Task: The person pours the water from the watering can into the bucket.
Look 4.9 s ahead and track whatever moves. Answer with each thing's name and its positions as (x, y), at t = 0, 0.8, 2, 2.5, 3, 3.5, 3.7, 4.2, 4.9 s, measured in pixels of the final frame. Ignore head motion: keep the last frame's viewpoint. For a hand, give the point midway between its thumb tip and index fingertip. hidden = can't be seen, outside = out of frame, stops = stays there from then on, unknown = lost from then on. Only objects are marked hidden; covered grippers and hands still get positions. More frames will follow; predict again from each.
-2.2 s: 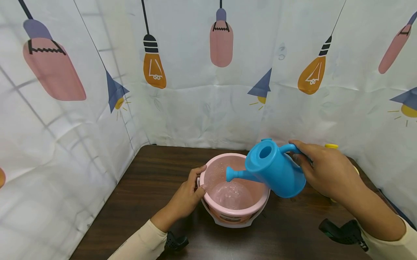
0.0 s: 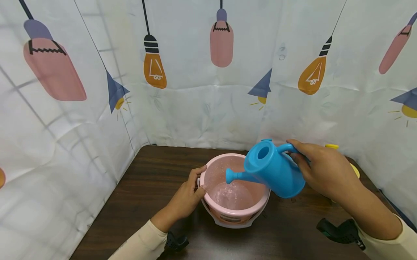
right hand: (287, 151) (286, 151) (286, 151) (284, 151) (283, 150) (282, 150) (282, 150) (281, 149) (278, 149)

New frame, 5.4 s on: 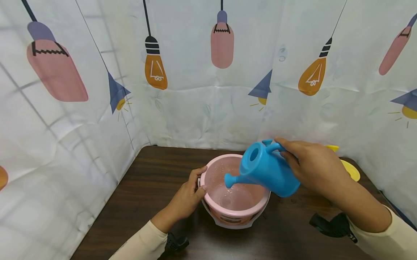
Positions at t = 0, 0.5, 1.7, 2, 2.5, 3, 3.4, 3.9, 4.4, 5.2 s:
blue watering can: (268, 169) (267, 170) (262, 171) (263, 170) (262, 171) (261, 171) (261, 171) (267, 170) (276, 169) (288, 175)
right hand: (275, 149) (272, 149) (260, 149) (258, 150) (254, 149) (252, 149) (252, 148) (264, 147) (287, 150) (317, 172)

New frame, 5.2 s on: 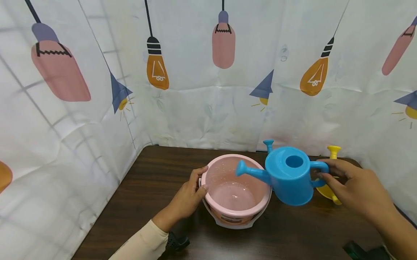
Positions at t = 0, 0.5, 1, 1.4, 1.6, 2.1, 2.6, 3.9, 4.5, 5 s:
blue watering can: (289, 175) (302, 178) (322, 169) (326, 167) (323, 167) (314, 168) (310, 170) (307, 172) stops
right hand: (318, 172) (331, 182) (354, 181) (351, 183) (346, 184) (329, 186) (321, 187) (313, 191) (332, 189) (346, 191)

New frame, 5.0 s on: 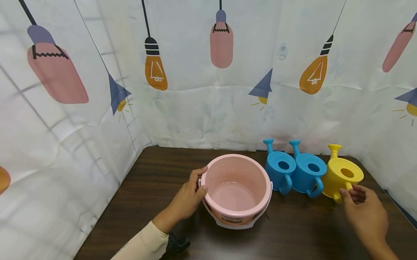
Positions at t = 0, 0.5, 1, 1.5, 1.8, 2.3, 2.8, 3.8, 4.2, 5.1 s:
yellow watering can: (343, 176) (343, 176) (342, 176) (343, 177) (346, 174) (354, 165) (357, 161) (336, 163) (325, 167) (304, 176)
right hand: (347, 190) (349, 192) (345, 195) (346, 196) (354, 194) (372, 184) (379, 178) (366, 175) (355, 177) (338, 177)

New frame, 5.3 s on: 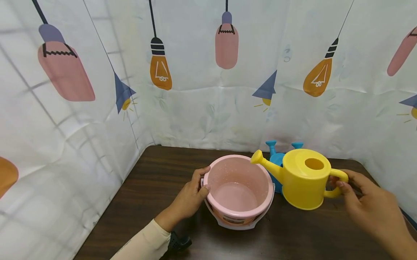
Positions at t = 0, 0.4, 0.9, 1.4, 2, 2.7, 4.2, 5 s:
yellow watering can: (305, 178) (299, 180) (294, 179) (289, 177) (287, 176) (285, 175) (281, 173) (281, 173)
right hand: (337, 179) (327, 178) (320, 175) (314, 168) (308, 164) (304, 163) (295, 158) (293, 159)

